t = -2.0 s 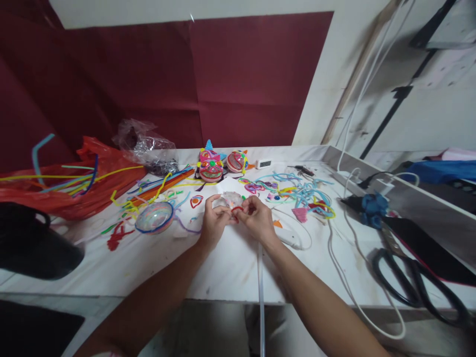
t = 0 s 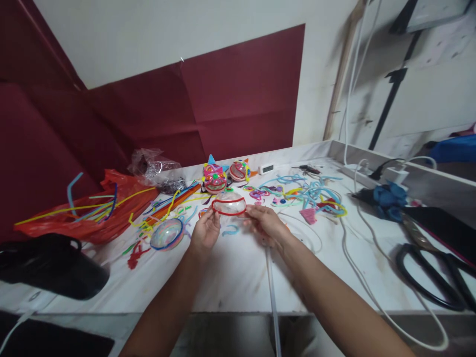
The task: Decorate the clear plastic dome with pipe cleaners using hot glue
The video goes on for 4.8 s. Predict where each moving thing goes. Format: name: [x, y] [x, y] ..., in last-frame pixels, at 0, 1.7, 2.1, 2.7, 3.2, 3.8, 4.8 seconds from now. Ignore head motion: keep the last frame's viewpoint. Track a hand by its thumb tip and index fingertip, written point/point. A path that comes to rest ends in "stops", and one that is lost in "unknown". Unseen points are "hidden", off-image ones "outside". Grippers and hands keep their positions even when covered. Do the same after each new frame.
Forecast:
left hand: [212, 212]/[210, 201] [227, 209]/[227, 206] [231, 213]/[227, 210] [235, 214]/[231, 213] [236, 215]/[230, 212] [226, 210]/[221, 210] [233, 216]/[231, 208]
right hand: [241, 209]/[245, 209] [243, 203]/[250, 204] [240, 207]/[245, 207] [245, 212]/[235, 207] [248, 214]/[236, 210] [246, 206]/[250, 203] [246, 208]/[259, 201]

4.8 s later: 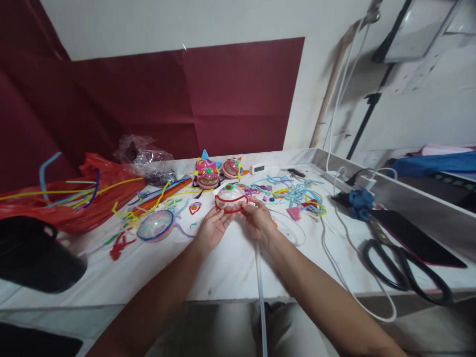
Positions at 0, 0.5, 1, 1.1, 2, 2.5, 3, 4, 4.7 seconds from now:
clear plastic dome with red pipe cleaner trim: [231, 196] [228, 200] [223, 209] [223, 211] [228, 210] [226, 210] stops
left hand: [225, 210]/[224, 202] [207, 196]/[213, 198] [212, 198]/[211, 199] [214, 200]/[211, 200] [222, 198]/[218, 194] [218, 200]/[215, 198] unknown
right hand: [239, 203]/[251, 197] [241, 205]/[248, 193] [236, 216]/[241, 200] [236, 217]/[240, 202] [247, 200]/[254, 195] [250, 203]/[252, 201] [252, 204]/[251, 205] [247, 197]/[248, 196] [266, 192]/[267, 194]

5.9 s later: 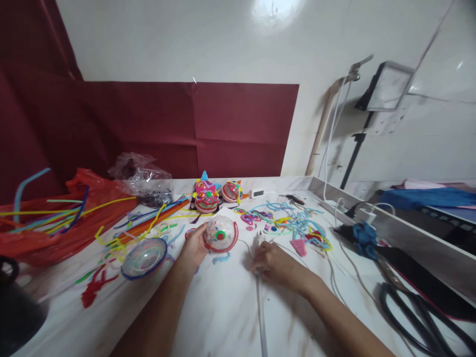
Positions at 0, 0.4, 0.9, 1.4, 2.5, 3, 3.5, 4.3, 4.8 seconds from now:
clear plastic dome with red pipe cleaner trim: [220, 234] [222, 236] [225, 247] [230, 249] stops
left hand: [208, 224]/[208, 221] [210, 225]/[210, 222] [215, 232]/[219, 225] [222, 231]/[218, 235] [222, 226]/[216, 241] [225, 230]/[219, 238] [214, 227]/[215, 238] [217, 244]/[219, 250] [216, 243]/[217, 250]
right hand: [264, 272]/[254, 280] [262, 263]/[257, 269] [257, 258]/[258, 267] [257, 256]/[256, 264] [256, 243]/[260, 259] [255, 244]/[259, 260] [264, 244]/[260, 254] stops

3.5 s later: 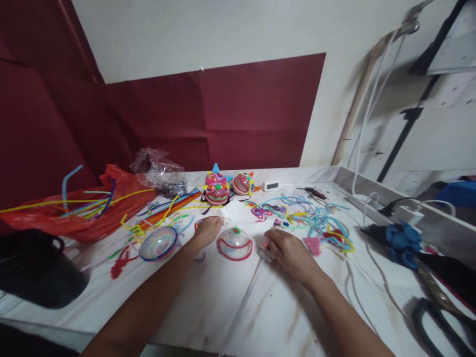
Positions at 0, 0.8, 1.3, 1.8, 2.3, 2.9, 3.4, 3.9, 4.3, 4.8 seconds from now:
left hand: [222, 219]/[223, 229] [222, 235]/[225, 242] [221, 234]/[223, 242] [218, 235]/[222, 243] [218, 236]/[222, 242] [219, 236]/[223, 244] [218, 237]/[222, 244] [217, 237]/[221, 242] [216, 236]/[225, 240] [209, 229]/[216, 231]

